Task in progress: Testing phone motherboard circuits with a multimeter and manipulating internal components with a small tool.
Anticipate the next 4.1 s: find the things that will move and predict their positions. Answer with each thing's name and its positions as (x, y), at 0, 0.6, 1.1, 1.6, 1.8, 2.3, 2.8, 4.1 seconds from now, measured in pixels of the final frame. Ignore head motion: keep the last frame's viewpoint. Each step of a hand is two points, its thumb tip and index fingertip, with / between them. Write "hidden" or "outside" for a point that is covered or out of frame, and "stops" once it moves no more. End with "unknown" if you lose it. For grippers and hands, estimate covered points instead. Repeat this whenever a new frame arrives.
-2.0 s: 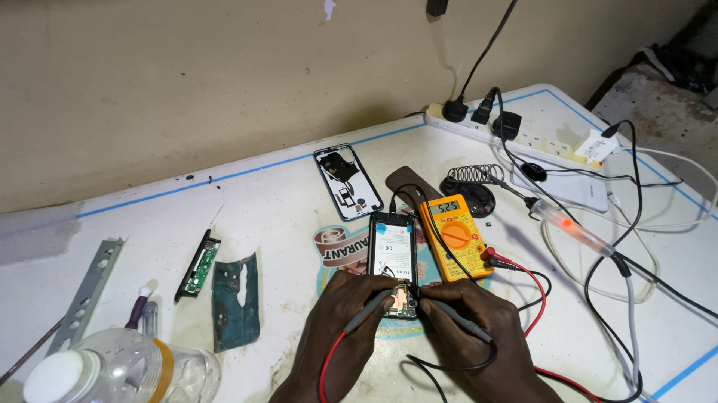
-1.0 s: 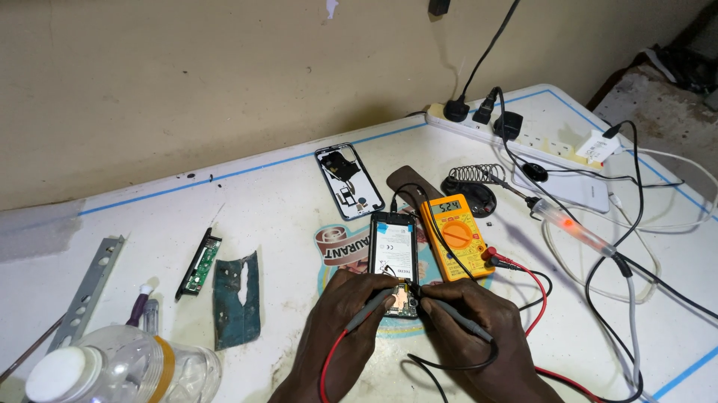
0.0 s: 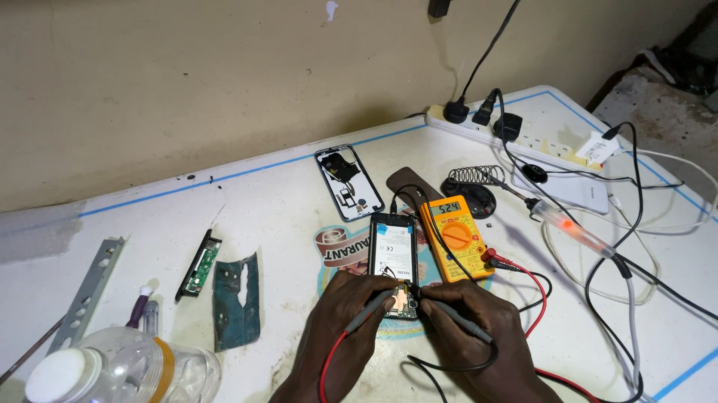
opened smartphone with exposed battery and board: (394, 265) (394, 265) (394, 265) (394, 265) (394, 265) (401, 266) (394, 280) (390, 308)
multimeter probe with red lead: (368, 312) (363, 317) (333, 314) (325, 319) (288, 286) stops
multimeter probe with black lead: (460, 320) (467, 321) (474, 313) (462, 316) (461, 317) (460, 313) (464, 314) (471, 277)
black charging cable: (439, 232) (439, 232) (439, 232) (439, 232) (439, 232) (439, 232) (439, 232) (464, 306)
left hand: (389, 297)/(400, 285) (389, 299)/(394, 284) (340, 285)/(360, 269) (300, 330)/(355, 269) (289, 285)/(331, 235) (390, 247)/(385, 246) (385, 271)/(381, 261) (375, 286)/(384, 265)
right hand: (427, 307)/(421, 295) (432, 303)/(432, 292) (434, 301)/(441, 276) (432, 301)/(421, 289) (428, 306)/(422, 293) (428, 304)/(418, 276) (430, 307)/(420, 292) (459, 286)/(430, 266)

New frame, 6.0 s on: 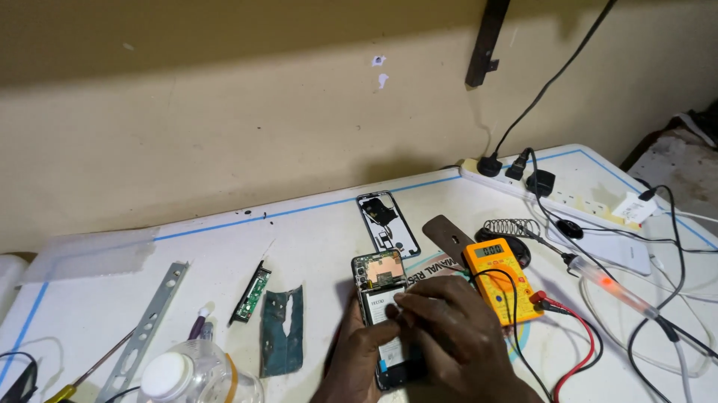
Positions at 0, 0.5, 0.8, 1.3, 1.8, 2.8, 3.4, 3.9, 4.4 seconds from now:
left hand: (404, 332)/(393, 276) (410, 297)/(402, 293) unknown
right hand: (408, 317)/(400, 298) (410, 323)/(395, 292) (411, 318)/(396, 288) (412, 318)/(394, 294) (412, 326)/(391, 295) (421, 312)/(406, 293) (424, 311)/(408, 291) (423, 315)/(406, 296) (419, 324)/(399, 294)

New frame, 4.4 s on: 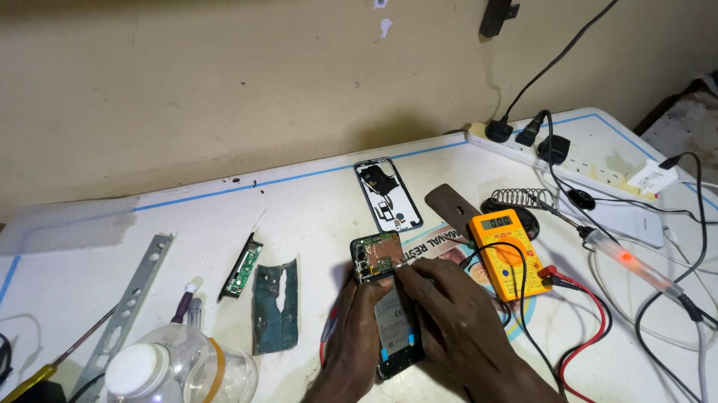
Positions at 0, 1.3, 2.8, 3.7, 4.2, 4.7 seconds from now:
opened smartphone with exposed battery and board: (388, 305) (407, 316) (405, 319) (404, 318) (406, 320) (401, 315)
left hand: (379, 281)/(394, 272) (398, 274)/(406, 268) (410, 281)/(416, 268) (408, 282)/(413, 268) (416, 289)/(417, 272) (406, 278)/(411, 263)
right hand: (419, 299)/(398, 268) (432, 259)/(426, 260) (431, 281)/(430, 270) (426, 278)/(425, 271) (426, 281)/(432, 279) (430, 285)/(434, 265)

